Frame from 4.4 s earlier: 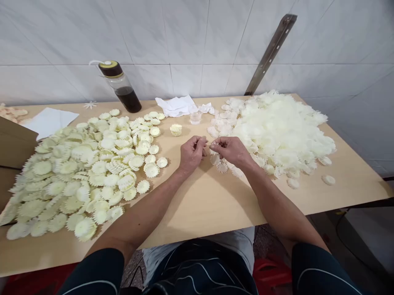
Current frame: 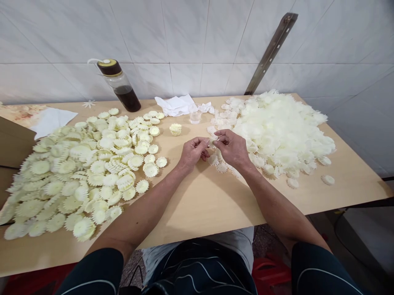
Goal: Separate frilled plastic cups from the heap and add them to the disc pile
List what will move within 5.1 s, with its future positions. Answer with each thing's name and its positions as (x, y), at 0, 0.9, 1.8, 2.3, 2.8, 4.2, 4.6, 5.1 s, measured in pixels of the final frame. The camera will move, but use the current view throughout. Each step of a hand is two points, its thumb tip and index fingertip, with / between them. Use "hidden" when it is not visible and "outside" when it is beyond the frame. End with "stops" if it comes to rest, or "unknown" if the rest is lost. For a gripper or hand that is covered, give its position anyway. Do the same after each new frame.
thin stack of frilled plastic cups: (211, 143) (209, 142) (211, 143) (204, 138) (208, 140) (212, 145) stops
translucent frilled plastic cup: hidden hidden hidden (222, 132) (230, 129) hidden hidden hidden
left hand: (213, 139)/(210, 145) (211, 139)/(208, 145) (213, 138)/(209, 145) (202, 134)/(200, 142) (207, 136)/(203, 141) (214, 142)/(210, 143) (212, 141)/(209, 147) (214, 142)/(210, 144)
right hand: (215, 141)/(214, 135) (214, 140)/(218, 139) (212, 141)/(212, 143) (226, 127)/(225, 131) (233, 131)/(231, 132) (214, 142)/(218, 150) (213, 143)/(216, 148) (212, 143)/(213, 148)

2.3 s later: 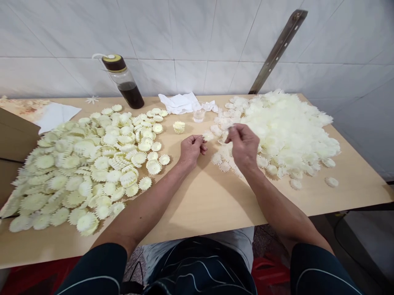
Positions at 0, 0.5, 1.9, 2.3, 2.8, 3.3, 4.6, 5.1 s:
thin stack of frilled plastic cups: (207, 137) (212, 138) (216, 144) (215, 143) (216, 143) (214, 144) (210, 141) (211, 142)
translucent frilled plastic cup: (227, 131) (235, 128) hidden hidden hidden hidden hidden hidden
left hand: (206, 133)/(204, 140) (211, 135)/(207, 140) (218, 140)/(213, 142) (216, 140)/(212, 146) (218, 141)/(214, 142) (214, 141)/(212, 147) (212, 136)/(208, 146) (213, 137)/(209, 147)
right hand: (231, 126)/(230, 130) (239, 130)/(236, 132) (218, 141)/(221, 149) (217, 142)/(219, 147) (216, 142)/(217, 147) (218, 142)/(221, 150) (213, 141)/(210, 142) (212, 142)/(211, 143)

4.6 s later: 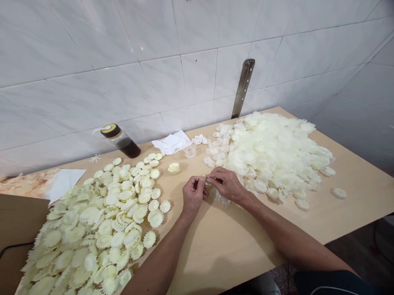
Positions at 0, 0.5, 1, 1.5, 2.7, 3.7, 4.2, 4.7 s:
left hand: (205, 177)/(205, 184) (207, 177)/(206, 185) (209, 179)/(209, 181) (207, 178)/(206, 183) (200, 176)/(198, 178) (205, 178)/(204, 180) stops
right hand: (208, 179)/(206, 180) (208, 180)/(207, 181) (210, 177)/(210, 178) (209, 177)/(209, 179) (223, 164)/(222, 166) (220, 167)/(220, 165) (210, 178)/(217, 184) (208, 178)/(213, 185)

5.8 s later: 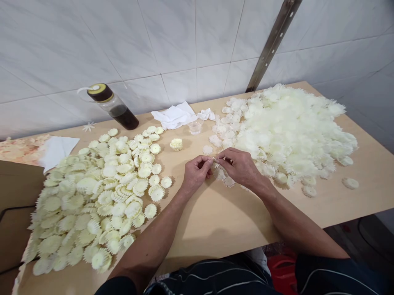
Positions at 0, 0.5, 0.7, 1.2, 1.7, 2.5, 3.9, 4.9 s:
left hand: (216, 159)/(213, 163) (209, 154)/(206, 161) (208, 154)/(206, 163) (210, 158)/(209, 166) (213, 160)/(213, 159) (214, 158)/(212, 160) (209, 156)/(212, 162) (211, 158)/(209, 166)
right hand: (216, 159)/(217, 162) (214, 158)/(214, 155) (211, 159)/(212, 162) (213, 158)/(215, 163) (216, 159)/(214, 162) (217, 156)/(220, 152) (216, 156)/(217, 158) (215, 158)/(214, 161)

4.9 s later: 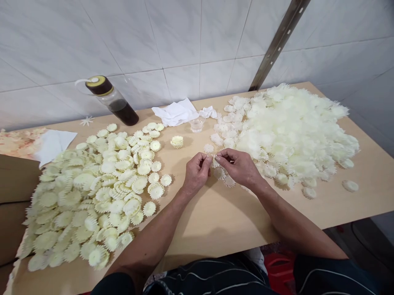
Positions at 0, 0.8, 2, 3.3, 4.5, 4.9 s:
thin stack of frilled plastic cups: (214, 160) (215, 158) (218, 156) (214, 156) (212, 156) (203, 155)
left hand: (213, 157)/(210, 165) (211, 155)/(211, 159) (215, 158)/(216, 157) (212, 156)/(214, 155) (211, 155)/(209, 159) (204, 150)/(202, 154)

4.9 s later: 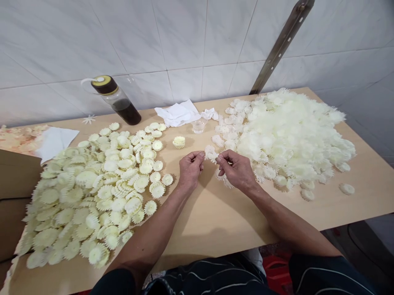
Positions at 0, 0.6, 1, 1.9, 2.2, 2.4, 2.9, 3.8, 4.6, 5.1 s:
thin stack of frilled plastic cups: (205, 156) (209, 153) (218, 154) hidden hidden hidden hidden hidden hidden hidden
translucent frilled plastic cup: (214, 157) (224, 150) hidden hidden hidden hidden hidden hidden hidden hidden
pale yellow stack of frilled cups: hidden hidden hidden hidden hidden hidden hidden (171, 170) (191, 161) (196, 161)
left hand: (206, 150)/(204, 155) (213, 154)/(211, 154) (220, 155)/(217, 154) (237, 175)/(237, 157) (213, 151)/(217, 145) (188, 141)/(187, 134) (178, 160)/(183, 157) (174, 169)/(175, 164) (186, 159)/(185, 156) (197, 175)/(201, 174)
right hand: (217, 157)/(220, 163) (230, 151)/(230, 154) (286, 135)/(308, 118) (254, 141)/(252, 134) (230, 146)/(227, 141) (215, 152)/(211, 149) (199, 159)/(195, 160) (192, 167)/(189, 165) (188, 166)/(188, 158) (199, 163)/(195, 158)

